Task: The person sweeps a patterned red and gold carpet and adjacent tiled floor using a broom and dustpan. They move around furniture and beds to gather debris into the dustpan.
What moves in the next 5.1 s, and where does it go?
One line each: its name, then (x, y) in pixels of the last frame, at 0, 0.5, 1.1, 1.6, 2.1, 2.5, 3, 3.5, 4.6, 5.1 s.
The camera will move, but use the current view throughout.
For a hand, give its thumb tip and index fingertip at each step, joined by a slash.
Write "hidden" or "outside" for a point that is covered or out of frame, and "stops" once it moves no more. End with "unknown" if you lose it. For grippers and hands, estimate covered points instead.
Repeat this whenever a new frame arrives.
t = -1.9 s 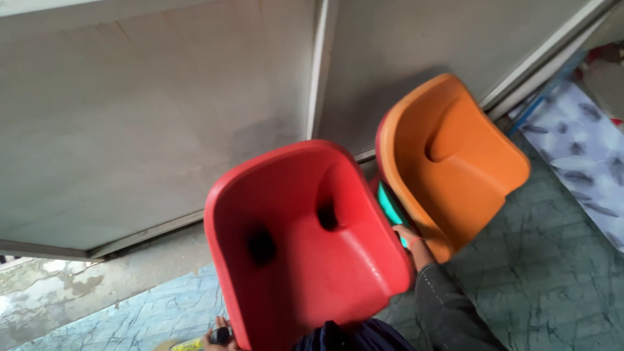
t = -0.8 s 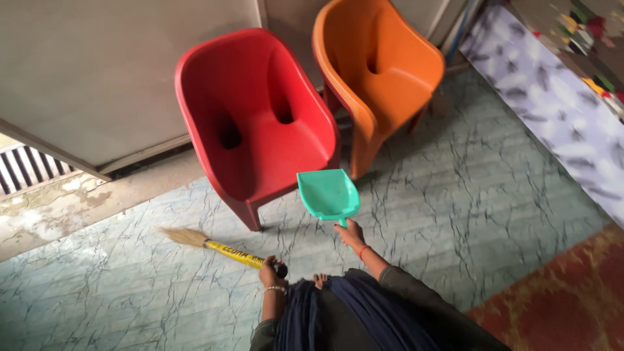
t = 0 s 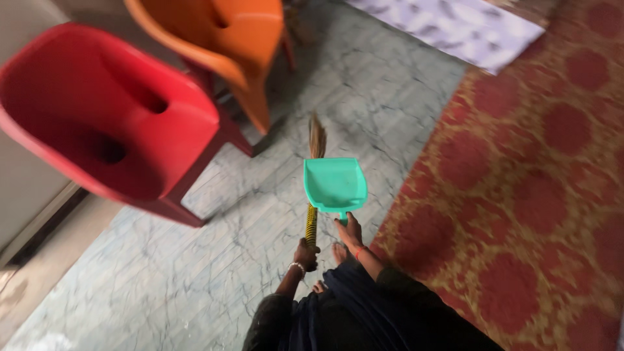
straw broom with yellow handle: (312, 209) (348, 218) (334, 218) (374, 245) (342, 159) (311, 148) (351, 177) (319, 126) (371, 125) (318, 133)
green plastic dustpan: (335, 185) (379, 208) (414, 228) (399, 215) (392, 186) (381, 162) (365, 147) (368, 150) (377, 152) (395, 163)
left hand: (321, 248)/(313, 242) (347, 248)/(336, 241) (345, 259)/(334, 255) (373, 260)/(365, 249) (348, 203)/(329, 193) (323, 187)/(311, 183) (347, 187)/(343, 175) (324, 172)/(310, 158) (340, 181)/(333, 163) (328, 166)/(314, 161)
right hand: (333, 217)/(341, 214) (369, 237)/(377, 235) (412, 256)/(417, 255) (406, 253)/(410, 241) (396, 218)/(398, 214) (379, 191)/(385, 186) (365, 176)/(369, 172) (366, 178)/(375, 174) (372, 181)/(380, 178) (385, 189)/(390, 186)

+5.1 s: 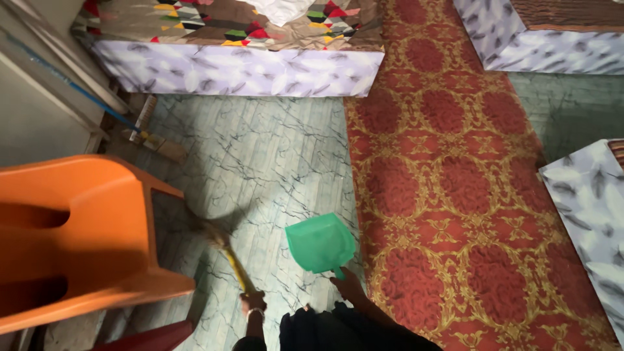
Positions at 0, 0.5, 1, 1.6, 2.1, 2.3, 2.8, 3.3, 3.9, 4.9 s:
straw broom with yellow handle: (231, 258) (290, 261) (242, 208) (238, 199) (259, 200) (234, 178) (218, 190) (266, 199) (218, 158) (239, 155)
green plastic dustpan: (321, 244) (303, 228) (279, 206) (274, 176) (266, 165) (266, 165) (276, 167) (270, 165) (277, 152) (262, 123)
left hand: (262, 286)/(245, 287) (291, 271)/(285, 262) (252, 255)/(238, 245) (250, 233)/(241, 231) (262, 221)/(250, 209) (245, 216)/(231, 208) (238, 223)/(227, 220) (263, 219)/(258, 207) (235, 192)/(220, 189) (238, 170)/(233, 159)
right hand: (328, 277)/(330, 268) (315, 261)/(319, 249) (290, 235)/(292, 227) (283, 203)/(285, 200) (277, 191)/(281, 185) (278, 191)/(284, 184) (287, 193)/(289, 188) (282, 191)/(284, 186) (287, 178)/(290, 175) (265, 150)/(274, 144)

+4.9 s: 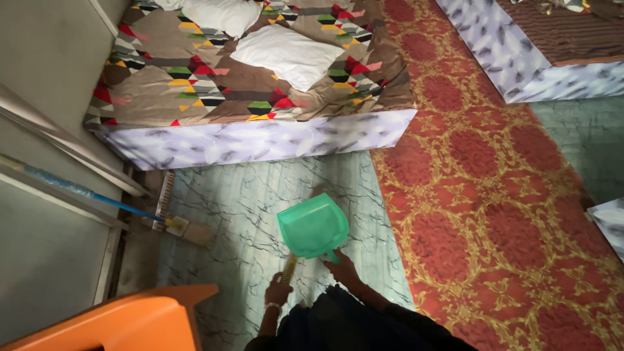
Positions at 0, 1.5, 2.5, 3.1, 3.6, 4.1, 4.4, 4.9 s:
straw broom with yellow handle: (291, 263) (268, 247) (295, 228) (315, 207) (324, 221) (368, 197) (367, 184) (382, 243)
green plastic dustpan: (313, 226) (302, 230) (324, 242) (333, 239) (371, 236) (393, 218) (416, 224) (412, 218)
left hand: (294, 284)/(283, 268) (265, 272)/(259, 255) (288, 270)/(284, 254) (295, 261)/(290, 249) (325, 263)/(314, 260) (345, 239)/(339, 228) (353, 222)/(344, 215) (373, 256)/(366, 246)
right hand: (324, 262)/(329, 247) (302, 266)/(309, 258) (319, 280)/(327, 274) (330, 274)/(336, 267) (364, 270)/(373, 265) (385, 252)/(391, 250) (401, 253)/(408, 252) (399, 247)/(405, 246)

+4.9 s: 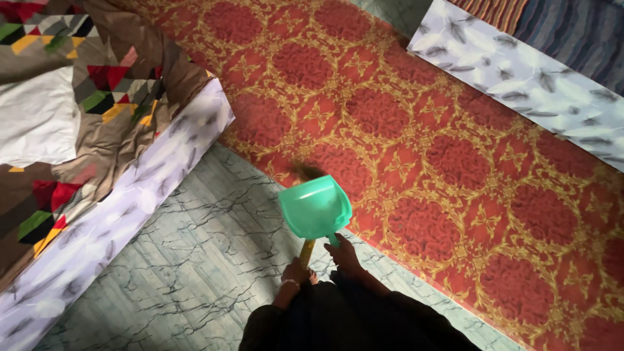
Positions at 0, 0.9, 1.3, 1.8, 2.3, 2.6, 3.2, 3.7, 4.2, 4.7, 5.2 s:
straw broom with yellow handle: (308, 246) (257, 175) (286, 190) (247, 133) (255, 166) (278, 176) (235, 109) (268, 155) (265, 154) (236, 91) (285, 121)
green plastic dustpan: (315, 208) (309, 170) (295, 151) (287, 140) (287, 140) (280, 138) (291, 137) (299, 138) (286, 120) (293, 91) (296, 80)
left hand: (310, 265)/(299, 260) (264, 208)/(254, 211) (278, 204)/(274, 193) (237, 172)/(232, 166) (255, 186)/(248, 179) (268, 189)/(261, 184) (240, 151)/(228, 146) (264, 171)/(255, 164) (258, 163)/(257, 155) (248, 124)/(237, 123) (292, 131)/(284, 126)
right hand: (325, 244)/(328, 234) (313, 204)/(319, 196) (300, 185)/(306, 177) (289, 173)/(295, 167) (284, 173)/(295, 168) (278, 170)/(292, 163) (286, 168)/(296, 166) (292, 168)/(300, 165) (286, 149)/(291, 144) (296, 120)/(299, 117) (300, 106)/(304, 101)

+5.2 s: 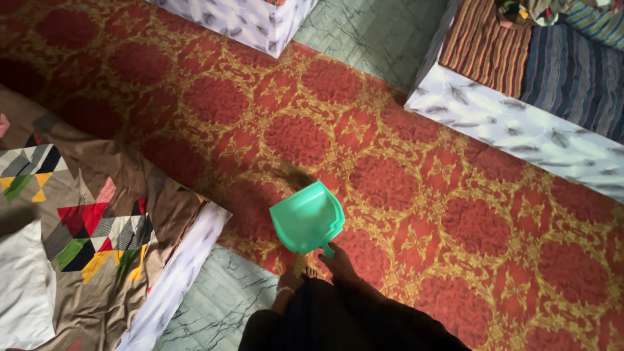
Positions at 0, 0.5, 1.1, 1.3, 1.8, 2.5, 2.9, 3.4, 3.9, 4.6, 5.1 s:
straw broom with yellow handle: (299, 259) (275, 244) (260, 206) (294, 182) (293, 236) (244, 159) (293, 182) (268, 127) (257, 140) (268, 176) (256, 121)
green plastic dustpan: (307, 217) (299, 205) (313, 212) (312, 208) (303, 194) (302, 161) (293, 143) (297, 142) (298, 154) (296, 151) (306, 157)
left hand: (310, 274)/(299, 264) (277, 263)/(266, 248) (277, 244)/(264, 240) (300, 250)/(290, 238) (293, 244)/(287, 228) (261, 194)/(253, 189) (286, 195)/(283, 188) (251, 160)/(247, 159) (251, 176)/(247, 175) (268, 183)/(264, 180) (258, 159)/(253, 160)
right hand: (318, 254)/(320, 241) (312, 239)/(314, 228) (325, 246)/(328, 237) (324, 243)/(326, 232) (316, 228)/(317, 219) (305, 195)/(311, 185) (294, 174)/(300, 168) (292, 172)/(303, 167) (289, 185)/(299, 183) (286, 184)/(300, 181) (295, 187)/(309, 186)

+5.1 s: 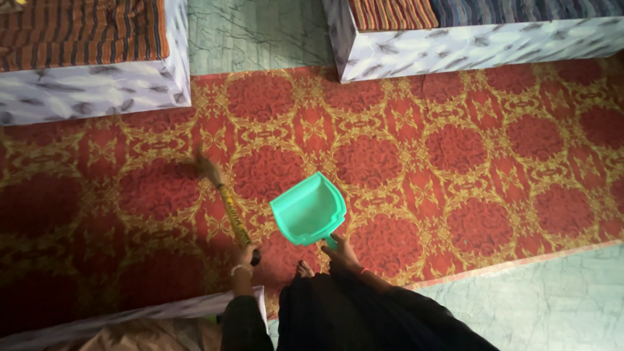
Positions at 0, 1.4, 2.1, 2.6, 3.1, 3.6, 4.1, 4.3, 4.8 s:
straw broom with yellow handle: (228, 203) (249, 150) (308, 167) (252, 116) (312, 140) (307, 178) (288, 147) (291, 150) (402, 213)
green plastic dustpan: (308, 210) (333, 165) (337, 138) (354, 145) (354, 161) (341, 184) (350, 207) (369, 222) (385, 238)
left hand: (258, 239)/(253, 241) (276, 180)/(262, 177) (309, 175)/(299, 164) (275, 151)/(258, 144) (304, 174)/(295, 160) (289, 214)/(285, 212) (289, 185)/(286, 186) (300, 195)/(296, 195) (333, 249)/(332, 243)
right hand: (322, 248)/(329, 234) (338, 200)/(344, 193) (340, 170)/(343, 165) (351, 177)/(355, 173) (346, 196)/(353, 190) (332, 219)/(337, 215) (337, 241)/(349, 237) (350, 255)/(359, 251) (359, 264)/(364, 263)

